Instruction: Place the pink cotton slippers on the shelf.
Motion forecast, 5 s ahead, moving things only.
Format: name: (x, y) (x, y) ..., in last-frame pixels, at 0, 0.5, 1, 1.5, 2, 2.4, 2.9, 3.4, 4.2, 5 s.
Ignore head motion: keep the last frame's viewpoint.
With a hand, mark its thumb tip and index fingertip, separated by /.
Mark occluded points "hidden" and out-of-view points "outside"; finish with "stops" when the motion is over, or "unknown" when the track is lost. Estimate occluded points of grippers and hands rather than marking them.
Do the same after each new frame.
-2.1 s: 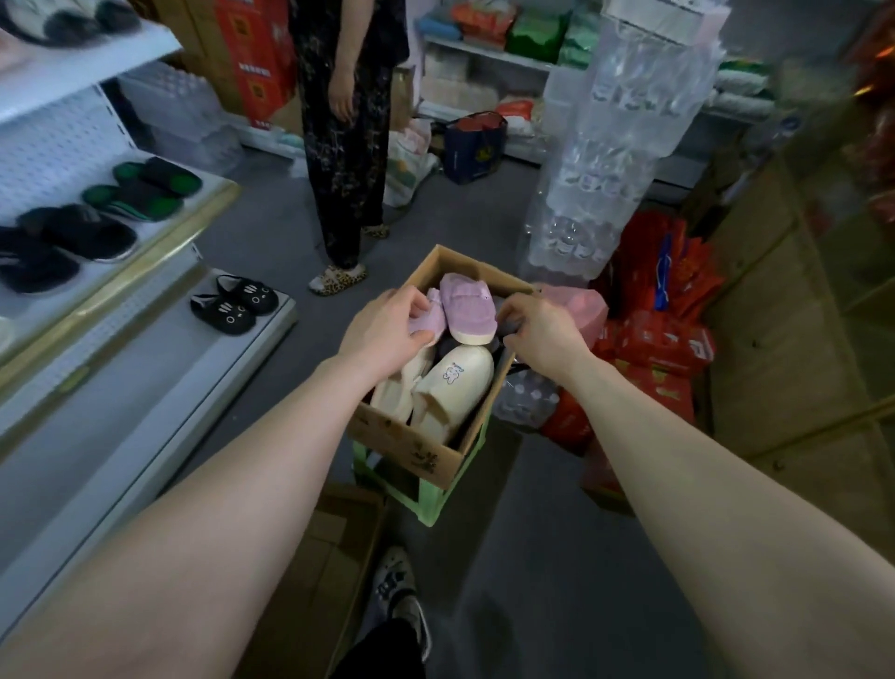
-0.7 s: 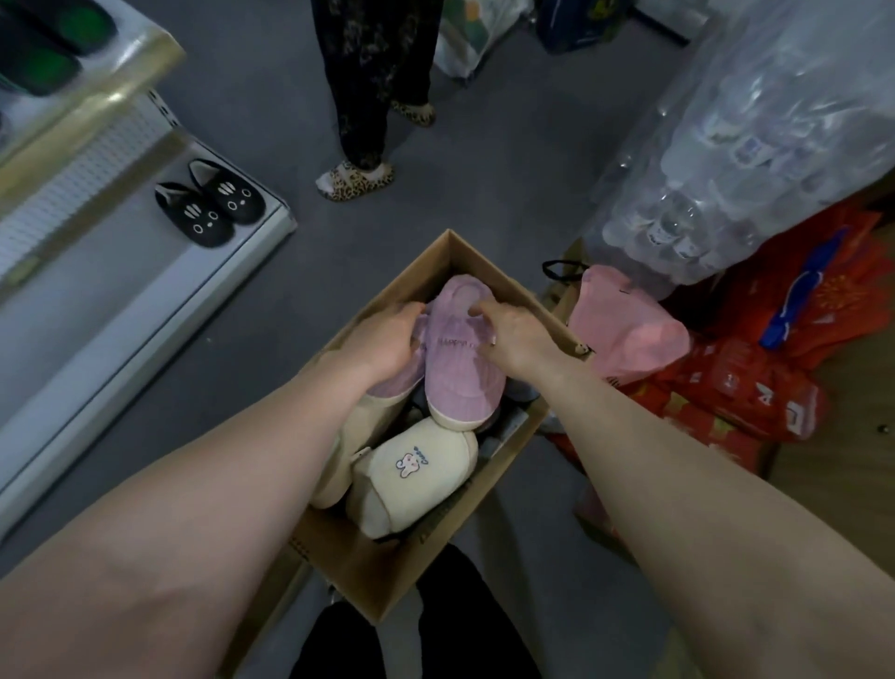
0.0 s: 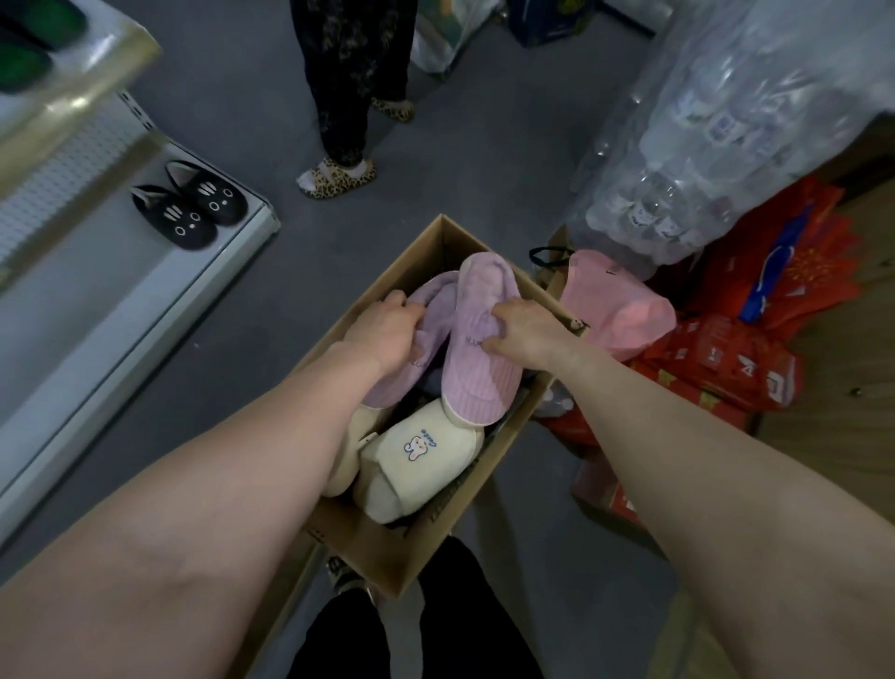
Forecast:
pink cotton slipper: (424, 336) (370, 350) (243, 520) outside outside outside hidden hidden hidden hidden
pink cotton slipper: (480, 340) (471, 353) (366, 477) outside outside outside hidden hidden hidden hidden
left hand: (419, 334)/(416, 324) (398, 341)/(371, 337) (304, 445)/(269, 442) outside outside outside unknown
right hand: (478, 337)/(493, 325) (460, 354)/(487, 332) (372, 457)/(387, 444) outside outside outside unknown

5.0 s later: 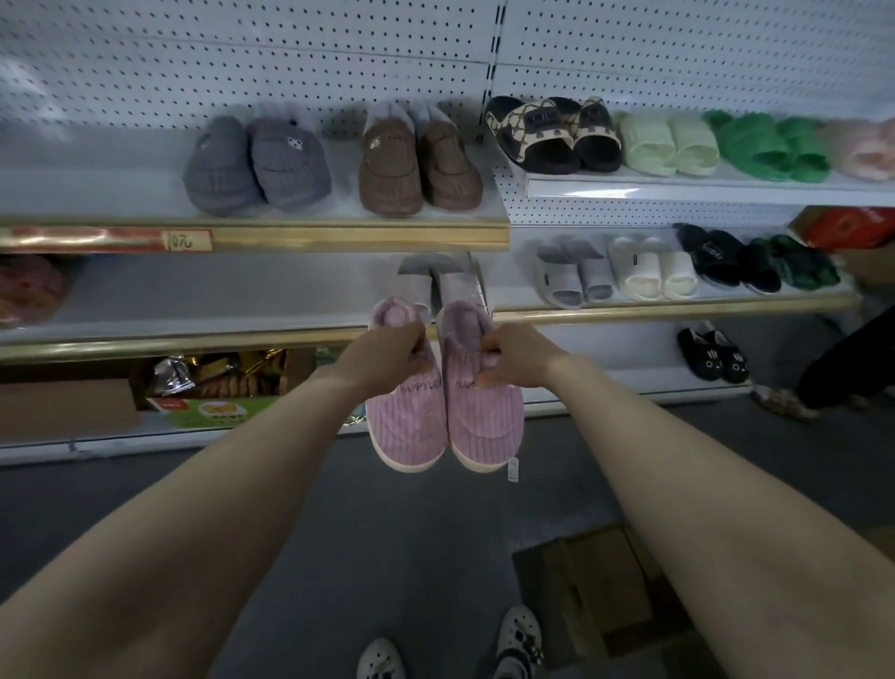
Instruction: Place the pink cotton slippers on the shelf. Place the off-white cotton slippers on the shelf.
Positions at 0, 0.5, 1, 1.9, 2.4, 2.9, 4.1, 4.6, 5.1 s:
pink cotton slipper: (406, 395) (431, 428) (515, 435) (578, 379) (629, 367) (702, 379) (637, 370) (631, 358) (636, 366)
pink cotton slipper: (480, 389) (506, 428) (601, 438) (653, 371) (709, 370) (780, 378) (669, 355) stops
left hand: (425, 356)/(418, 351) (451, 382)/(458, 375) (568, 400)/(582, 364) (647, 332)/(647, 329) (696, 320)/(717, 314) (782, 334)/(798, 329) (669, 348)/(669, 348) (684, 362)/(687, 354) (788, 365)/(789, 356)
right hand: (478, 376)/(491, 370) (499, 411)/(502, 395) (605, 411)/(607, 403) (667, 339)/(665, 336) (724, 331)/(724, 329) (808, 346)/(802, 343) (684, 342)/(680, 339) (709, 361)/(705, 355) (806, 374)/(799, 368)

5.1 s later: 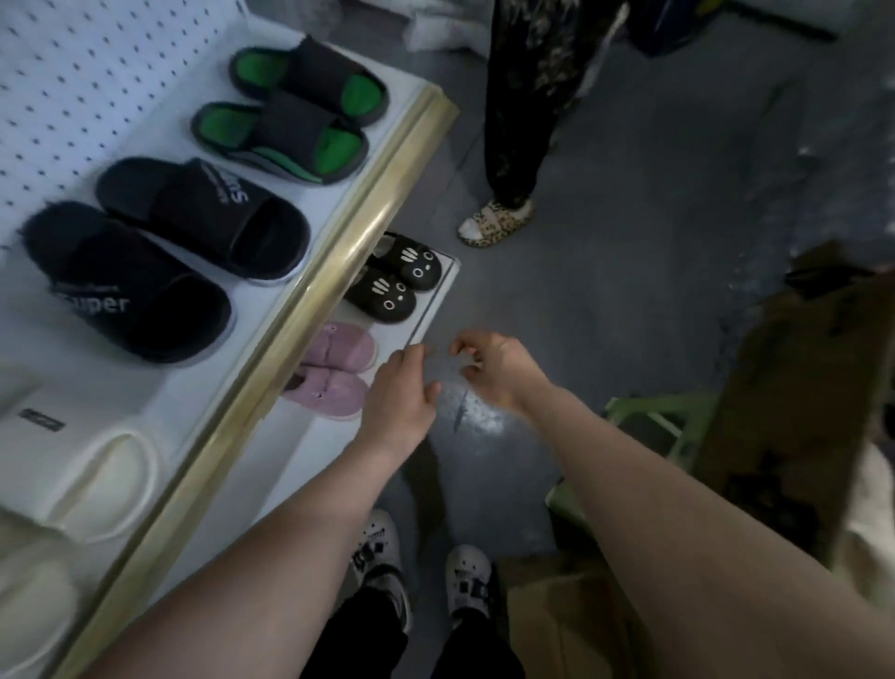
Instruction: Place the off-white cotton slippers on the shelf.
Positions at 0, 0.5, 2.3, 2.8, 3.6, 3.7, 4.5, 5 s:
off-white bunny slipper: (870, 525) (870, 525) outside (887, 503) (880, 492) (894, 494) outside outside
off-white bunny slipper: (866, 546) (866, 546) (866, 546) (866, 546) (892, 551) (894, 551) outside outside
left hand: (437, 381)/(427, 352) (658, 414)/(670, 346) outside outside outside outside outside outside
right hand: (471, 369)/(456, 353) (735, 449)/(696, 393) outside outside unknown

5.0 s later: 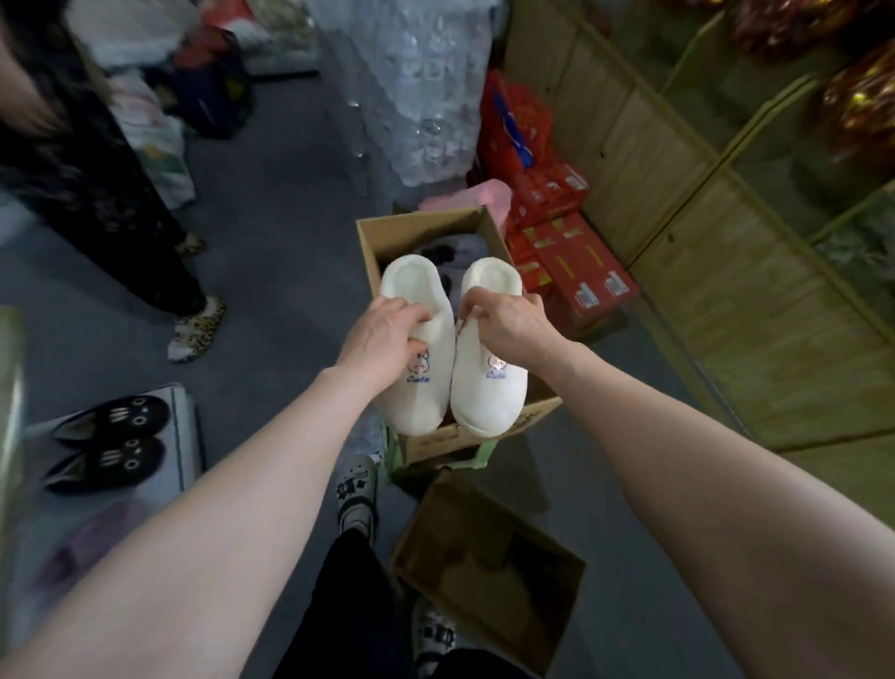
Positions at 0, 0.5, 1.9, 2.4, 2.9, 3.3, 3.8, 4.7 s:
off-white bunny slipper: (415, 346) (268, 461) (239, 654) outside outside outside outside outside
off-white bunny slipper: (489, 347) (342, 444) (249, 579) (257, 636) (208, 663) outside outside (123, 678)
left hand: (426, 338)/(428, 313) (273, 465)/(271, 424) (230, 650)/(207, 644) outside outside outside outside outside
right hand: (492, 314)/(464, 312) (335, 414)/(308, 419) (240, 589)/(202, 590) (254, 638)/(235, 638) (201, 662)/(188, 671) outside (170, 651)/(136, 676) (218, 625)/(172, 638)

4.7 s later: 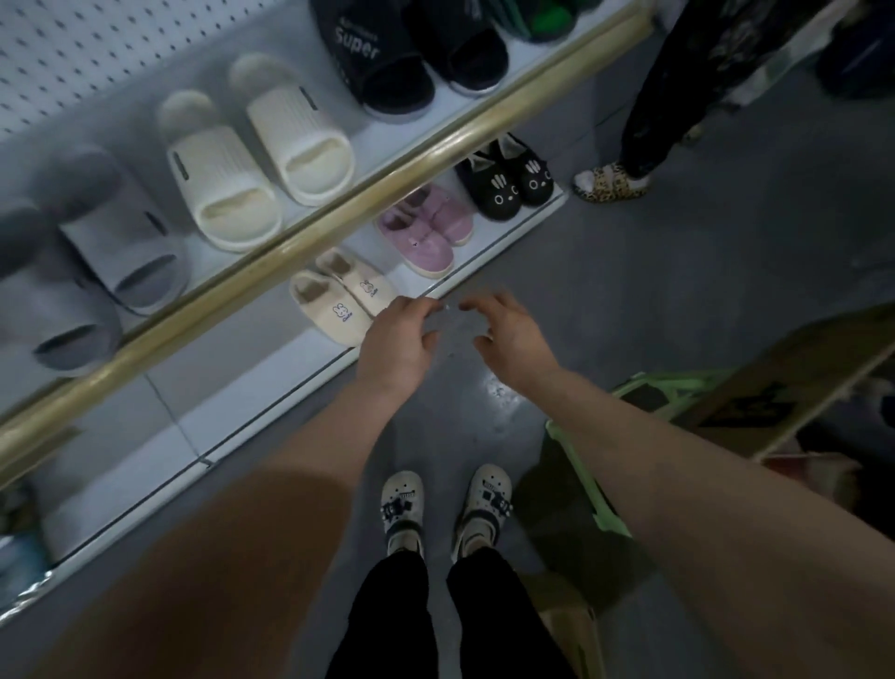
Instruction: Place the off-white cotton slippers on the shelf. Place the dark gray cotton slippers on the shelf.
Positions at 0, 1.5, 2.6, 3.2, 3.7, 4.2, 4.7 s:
dark gray plush slipper: outside outside outside (873, 445) outside outside outside
left hand: (431, 335)/(437, 305) outside outside outside outside outside outside
right hand: (486, 341)/(466, 307) outside outside (867, 406)/(863, 405) outside outside outside

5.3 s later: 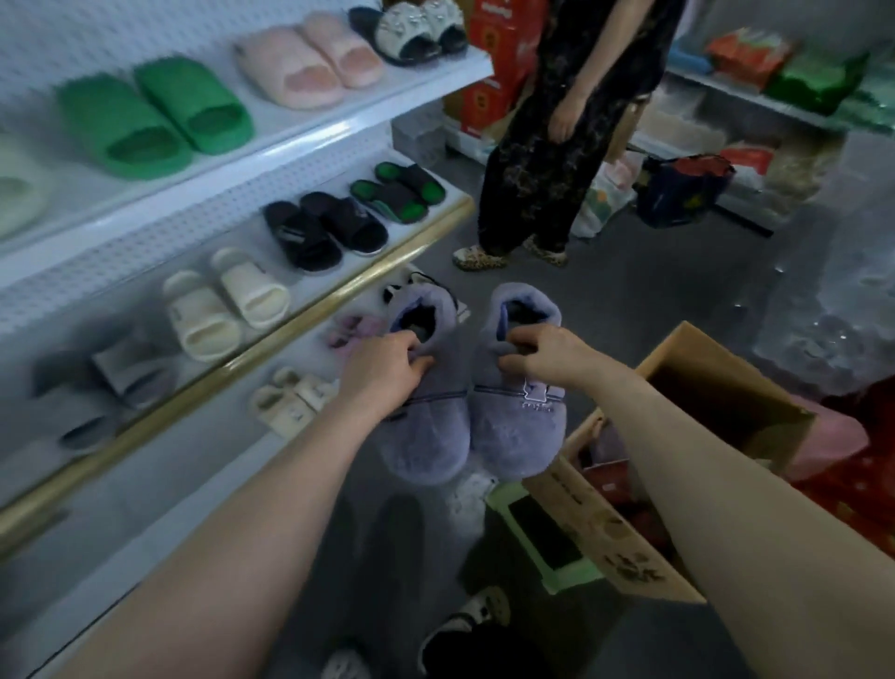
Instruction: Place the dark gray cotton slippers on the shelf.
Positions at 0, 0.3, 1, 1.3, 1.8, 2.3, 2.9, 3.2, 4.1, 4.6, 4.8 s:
dark gray plush slipper: (424, 385) (182, 451) outside outside hidden hidden hidden hidden hidden hidden hidden
dark gray plush slipper: (519, 381) (343, 414) outside outside hidden hidden hidden hidden hidden outside outside
left hand: (430, 356)/(415, 362) (218, 398)/(194, 409) outside outside unknown
right hand: (499, 362)/(518, 365) (309, 402)/(349, 394) outside outside unknown

